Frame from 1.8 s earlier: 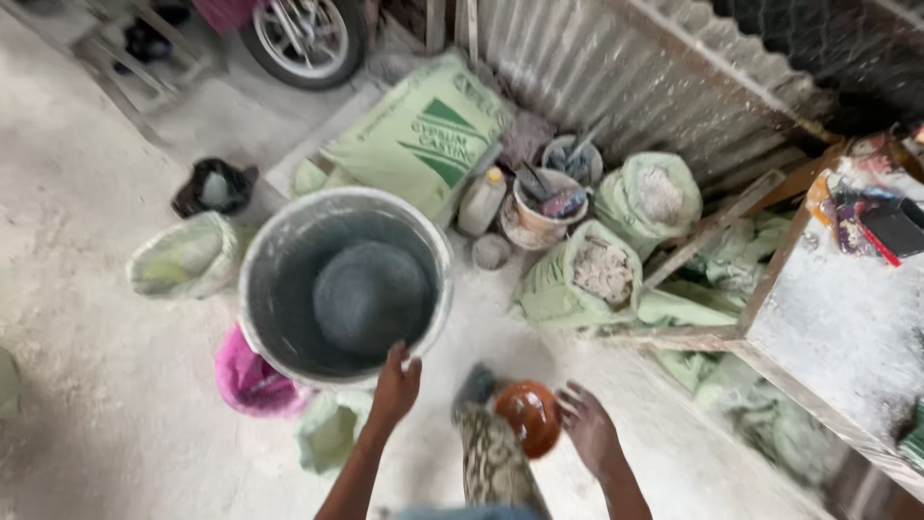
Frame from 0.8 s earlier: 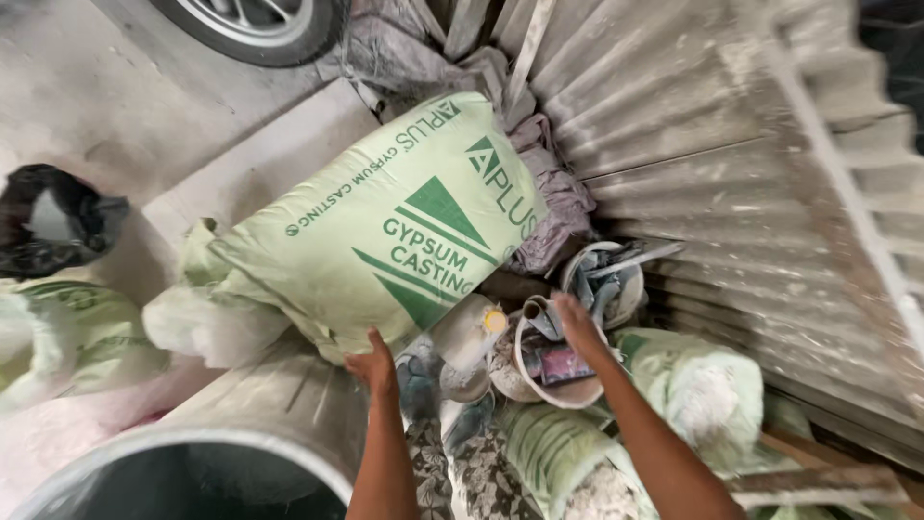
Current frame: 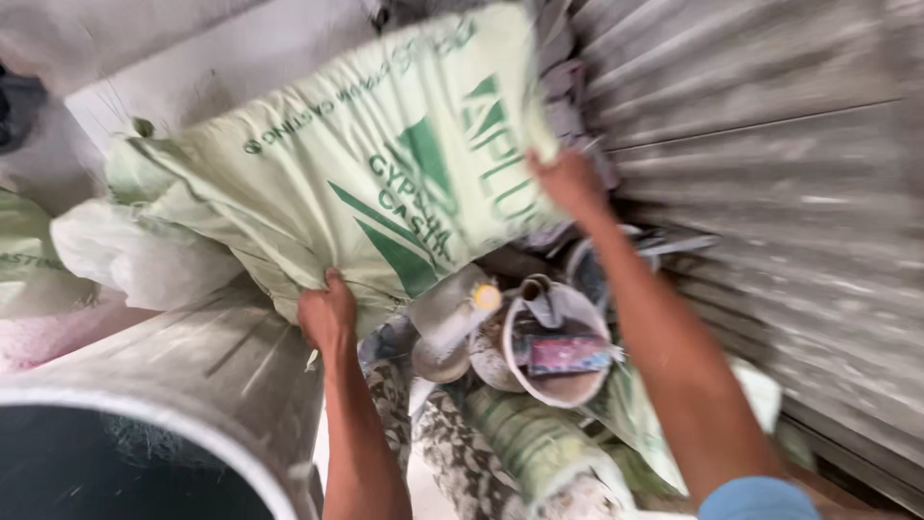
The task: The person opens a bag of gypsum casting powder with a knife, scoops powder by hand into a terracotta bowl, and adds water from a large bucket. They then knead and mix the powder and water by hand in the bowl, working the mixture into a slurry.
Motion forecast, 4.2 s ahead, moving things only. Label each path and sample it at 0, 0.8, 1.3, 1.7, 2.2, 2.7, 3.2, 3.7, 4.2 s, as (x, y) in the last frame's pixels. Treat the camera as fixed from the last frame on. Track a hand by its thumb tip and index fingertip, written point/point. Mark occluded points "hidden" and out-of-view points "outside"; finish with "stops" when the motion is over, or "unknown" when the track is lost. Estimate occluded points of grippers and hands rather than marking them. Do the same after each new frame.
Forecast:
green gypsum casting bag: (375, 173) outside outside outside outside outside outside outside outside
left hand: (332, 255)/(325, 283) outside outside outside outside outside outside outside outside
right hand: (521, 147)/(556, 167) outside outside outside outside outside outside outside outside

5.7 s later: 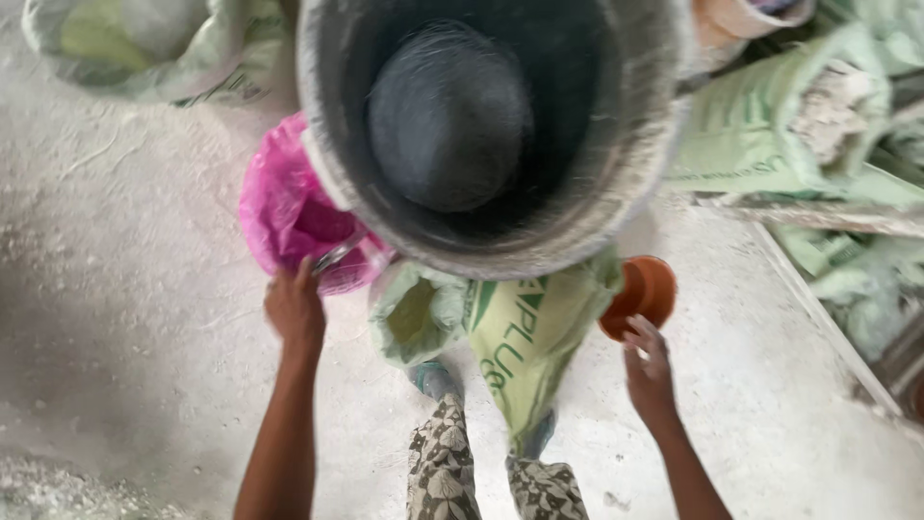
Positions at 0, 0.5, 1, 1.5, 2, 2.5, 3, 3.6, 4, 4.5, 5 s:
green gypsum casting bag: (531, 332) (522, 323) (526, 340) (509, 329) (501, 324) (503, 317) (513, 326) (532, 334) stops
black-handled knife: (329, 260) (425, 399) (650, 213) (628, 229) (643, 252) (620, 325) (497, 382) (490, 384) (566, 321) (574, 328) (571, 315)
white stitching string: hidden hidden hidden hidden hidden hidden hidden (587, 321) (615, 322) (619, 334) hidden
left hand: (317, 274)/(311, 256) (409, 379)/(400, 345) (669, 210)/(651, 210) (641, 225)/(626, 222) (656, 251)/(636, 251) (642, 316)/(625, 307) (494, 417)/(484, 397) (492, 396)/(482, 365) (541, 328)/(554, 305) (549, 325)/(582, 314) (560, 326)/(564, 300)
right hand: (628, 343)/(635, 320) (595, 299)/(593, 279) (571, 300)/(571, 291) (576, 301)/(569, 272) (571, 298)/(568, 277) (576, 291)/(574, 283) (570, 285)/(572, 282) (621, 301)/(613, 308) (652, 307)/(637, 315) (613, 321)/(606, 326) (557, 333)/(576, 336)

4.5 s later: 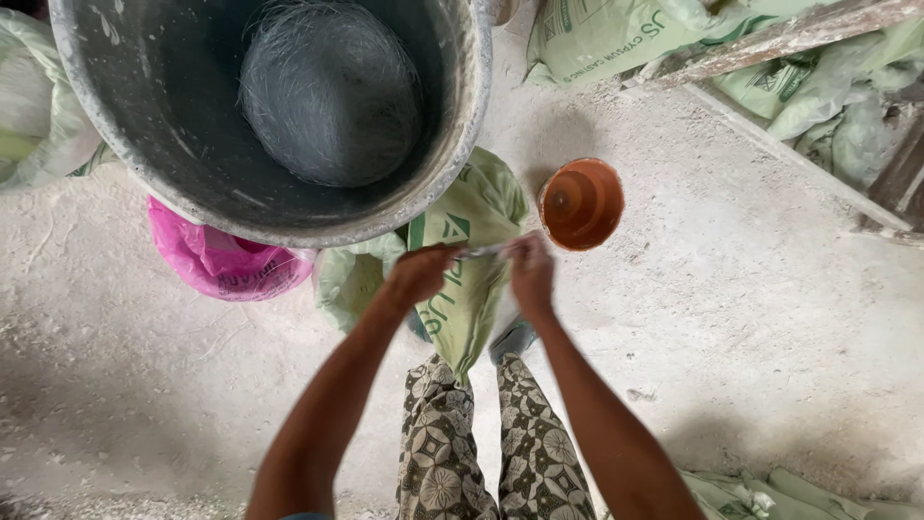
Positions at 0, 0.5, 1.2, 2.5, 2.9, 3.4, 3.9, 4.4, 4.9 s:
black-handled knife: (474, 251) (454, 240) (490, 261) (431, 354) (500, 423) (555, 249) outside (562, 136) outside
white stitching string: (517, 243) hidden hidden (600, 301) (531, 342) outside (627, 226) outside outside
left hand: (455, 256)/(484, 235) (451, 254)/(451, 228) (486, 260)/(480, 251) (456, 386)/(447, 385) (544, 482)/(537, 438) (577, 292)/(569, 285) outside (595, 137)/(591, 141) outside
right hand: (506, 233)/(504, 239) (470, 261)/(494, 257) (489, 263)/(500, 269) (629, 321)/(604, 320) (529, 350)/(517, 350) unknown

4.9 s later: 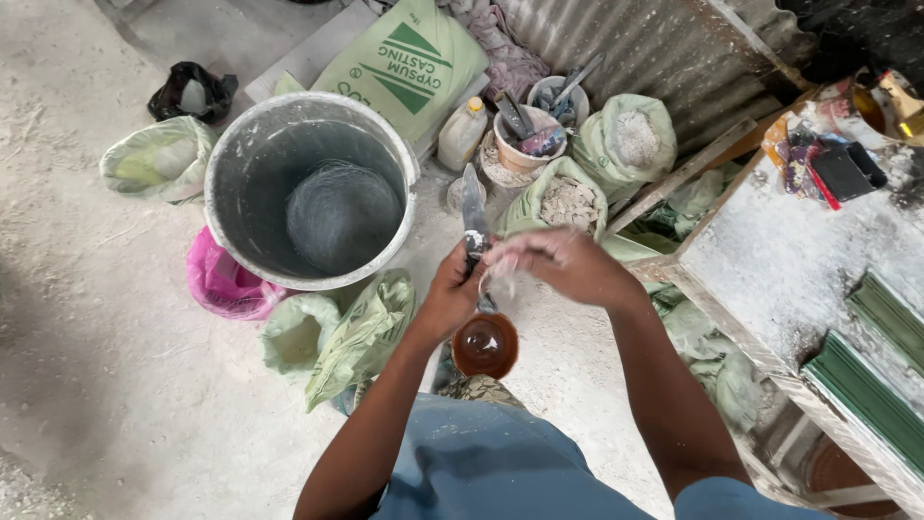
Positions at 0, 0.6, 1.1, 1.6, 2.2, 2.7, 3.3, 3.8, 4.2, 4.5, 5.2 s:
black-handled knife: (475, 238) (464, 251) (477, 255) (393, 239) (370, 301) (480, 323) (556, 240) (556, 254) (432, 317) (316, 350) (200, 300)
white stitching string: (500, 270) (513, 260) (500, 270) (561, 267) (616, 239) (591, 248) (568, 257) hidden hidden hidden hidden
left hand: (488, 253)/(499, 245) (492, 272)/(495, 257) (495, 268)/(502, 260) (420, 256)/(427, 240) (392, 299)/(400, 291) (484, 331)/(475, 325) (549, 242)/(557, 231) (559, 259)/(556, 247) (424, 327)/(424, 326) (318, 369)/(310, 359) (198, 303)/(195, 303)
right hand: (512, 261)/(496, 259) (529, 241)/(522, 243) (484, 276)/(484, 275) (565, 249)/(557, 246) (618, 212)/(619, 215) (563, 255)/(576, 247) (575, 258)/(573, 265) (588, 253)/(595, 260) (472, 334)/(471, 317) (383, 355)/(382, 353) (335, 402)/(337, 399)

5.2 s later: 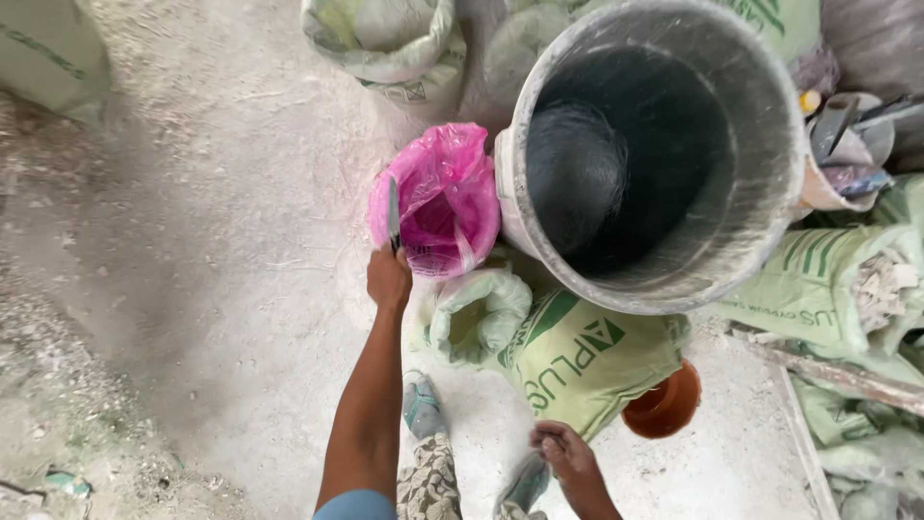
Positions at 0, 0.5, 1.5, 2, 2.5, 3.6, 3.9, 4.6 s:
green gypsum casting bag: (592, 361) (592, 361) (593, 353) (581, 353) (605, 337) (601, 341) (570, 347) (570, 330)
left hand: (403, 240)/(393, 235) (445, 274)/(423, 256) (577, 364)/(611, 323) (595, 344)/(624, 335) (694, 322)/(682, 306) (620, 432)/(584, 416) (550, 457)/(533, 429) (532, 360)/(517, 349)
right hand: (546, 438)/(536, 427) (674, 428)/(671, 416) (658, 380)/(665, 369) (615, 389)/(646, 354) (708, 348)/(707, 338) (678, 264)/(672, 247) (693, 260)/(688, 245) (667, 270)/(687, 255)

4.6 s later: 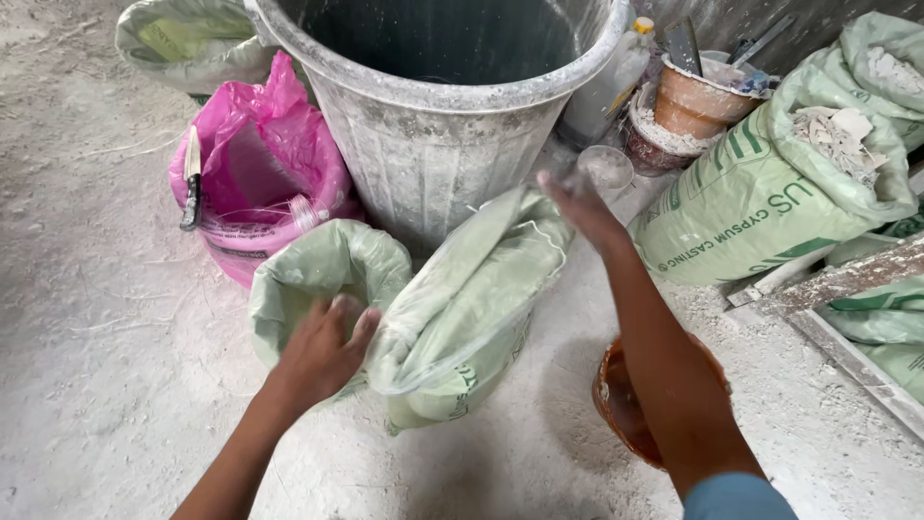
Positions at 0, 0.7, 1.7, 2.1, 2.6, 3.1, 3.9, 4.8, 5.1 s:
green gypsum casting bag: (469, 311) (475, 311) (469, 314) (484, 309) (504, 321) (515, 328) (502, 327) stops
left hand: (377, 310)/(364, 312) (362, 201)/(363, 220) (404, 300)/(396, 293) (436, 239)/(414, 254) (459, 237)/(447, 254) (467, 247)/(455, 261) (452, 244)/(438, 255) (452, 245)/(438, 253) (460, 241)/(446, 251)
right hand: (543, 180)/(572, 178) (595, 257)/(588, 246) (497, 214)/(498, 207) (552, 327)/(541, 308) (487, 318)/(508, 297) (515, 303)/(533, 291) (461, 325)/(474, 322) (512, 306)/(522, 306) (498, 345)/(505, 350)

